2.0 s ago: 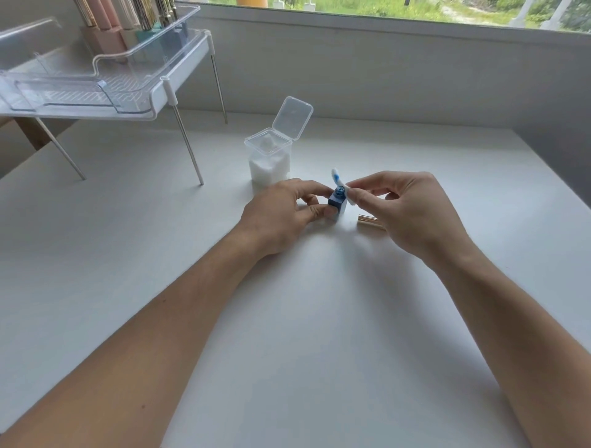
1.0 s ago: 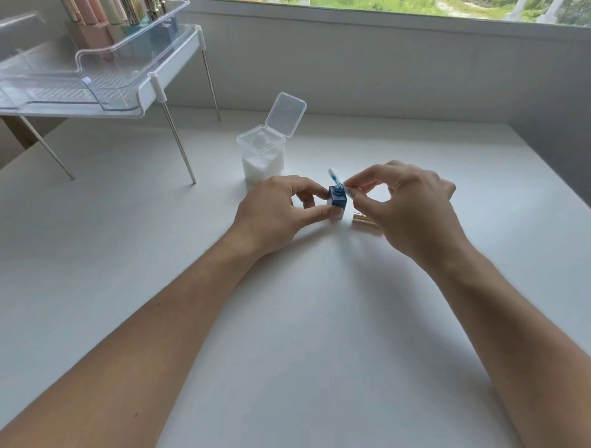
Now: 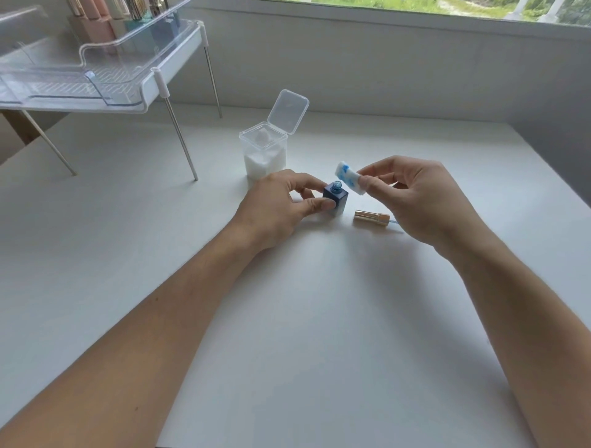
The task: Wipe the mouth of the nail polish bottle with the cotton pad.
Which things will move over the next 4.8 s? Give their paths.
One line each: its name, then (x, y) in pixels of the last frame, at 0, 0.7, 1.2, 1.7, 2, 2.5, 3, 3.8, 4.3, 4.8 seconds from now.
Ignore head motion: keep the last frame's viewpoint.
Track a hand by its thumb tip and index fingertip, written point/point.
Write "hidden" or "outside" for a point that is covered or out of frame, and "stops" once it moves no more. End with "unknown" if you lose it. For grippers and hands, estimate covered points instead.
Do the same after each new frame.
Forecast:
white cotton pad with blue stains: (350, 178) (343, 179) (349, 185) (347, 177) (341, 178) (341, 181) (343, 186) (342, 184) (342, 179) (336, 181)
left hand: (332, 201)/(331, 187) (343, 202)/(331, 196) (342, 201)/(325, 197) (333, 205)/(318, 197) (334, 205)/(322, 201) (347, 208)/(321, 197) (351, 208)/(330, 200) (343, 208)/(322, 202) (334, 215)/(326, 192) (332, 208)/(335, 192)
right hand: (367, 177)/(362, 178) (358, 181)/(352, 187) (355, 182)/(353, 191) (365, 175)/(360, 180) (357, 181)/(353, 183) (357, 183)/(354, 187) (354, 184)/(355, 193) (352, 186)/(352, 192) (353, 180)/(354, 185) (351, 185)/(349, 190)

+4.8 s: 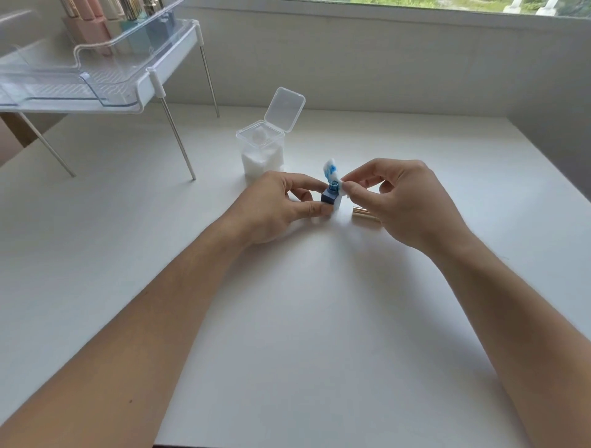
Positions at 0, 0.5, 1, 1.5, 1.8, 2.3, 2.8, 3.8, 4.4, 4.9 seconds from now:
white cotton pad with blue stains: (334, 177) (342, 182) (348, 166) (342, 168) (342, 169) (338, 169) (343, 169) (347, 161) (336, 179) (338, 181)
left hand: (331, 205)/(333, 189) (342, 206)/(325, 194) (320, 172)/(316, 169) (317, 170)/(319, 159) (310, 161)/(319, 156) (312, 164)/(312, 175) (312, 149)/(318, 173) (320, 161)/(315, 165) (335, 204)/(329, 193) (339, 201)/(319, 197)
right hand: (349, 181)/(347, 186) (353, 181)/(351, 188) (370, 161)/(364, 168) (367, 162)/(359, 165) (366, 165)/(360, 167) (371, 173)/(361, 150) (359, 175)/(363, 171) (368, 160)/(363, 162) (351, 178)/(350, 181) (352, 185)/(348, 189)

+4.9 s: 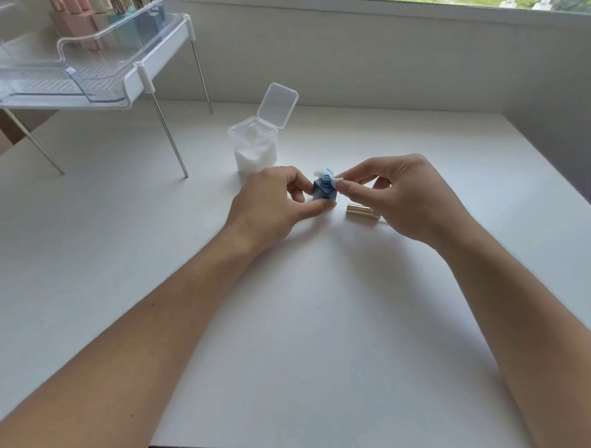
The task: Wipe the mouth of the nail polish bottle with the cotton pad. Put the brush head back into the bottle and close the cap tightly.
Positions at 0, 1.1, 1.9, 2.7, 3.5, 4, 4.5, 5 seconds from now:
blue nail polish bottle: (324, 192) (325, 192) (327, 193) (328, 193) (330, 194) (339, 200) (340, 198) (338, 195)
white cotton pad with blue stains: (331, 177) (354, 176) (372, 191) stops
gold nail polish cap with brush: (363, 211) (363, 211) (363, 211) (364, 210) (368, 143) (368, 140) (364, 145) (352, 160)
left hand: (332, 198)/(312, 194) (331, 199)/(317, 190) (328, 199)/(326, 186) (329, 200)/(327, 185) (332, 202)/(327, 188) (342, 206)/(338, 194) (341, 207)/(337, 195) (340, 203)/(334, 190)
right hand: (345, 182)/(341, 186) (372, 167)/(372, 159) (391, 183)/(392, 185) (361, 205)/(373, 203) (379, 148)/(371, 146) (377, 142)/(373, 141) (372, 146)/(371, 144) (357, 159)/(360, 160)

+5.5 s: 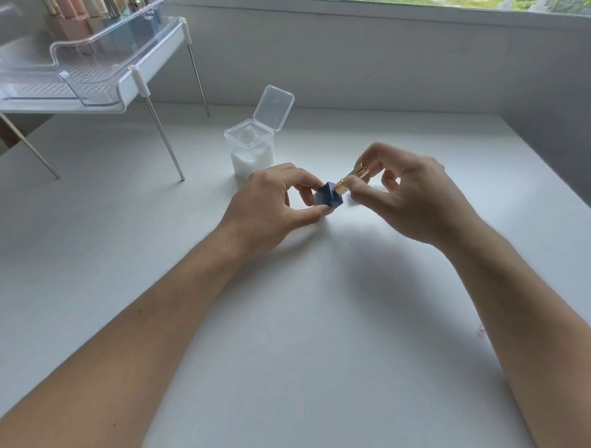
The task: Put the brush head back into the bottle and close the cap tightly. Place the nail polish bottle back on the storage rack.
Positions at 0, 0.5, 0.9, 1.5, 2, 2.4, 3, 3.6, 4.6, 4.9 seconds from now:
blue nail polish bottle: (328, 196) (326, 190) (326, 190) (325, 191) (326, 193) (325, 191) (328, 180) (301, 167) (94, 14) (109, 27)
gold nail polish cap with brush: (351, 179) (347, 174) (348, 174) (348, 177) (347, 179) (347, 177) (350, 161) (333, 141) outside outside
left hand: (328, 208)/(323, 192) (326, 201)/(321, 185) (327, 202)/(324, 186) (327, 203)/(324, 187) (325, 205)/(322, 187) (324, 204)/(321, 188) (325, 193)/(317, 177) (309, 175)/(282, 165) outside outside
right hand: (351, 181)/(363, 185) (353, 188)/(345, 169) (341, 186)/(363, 182) (349, 196)/(346, 168) (351, 194)/(348, 172) (343, 190)/(352, 175) (351, 172)/(356, 171) (313, 165)/(314, 161) (84, 3)/(105, 6) (102, 35)/(127, 33)

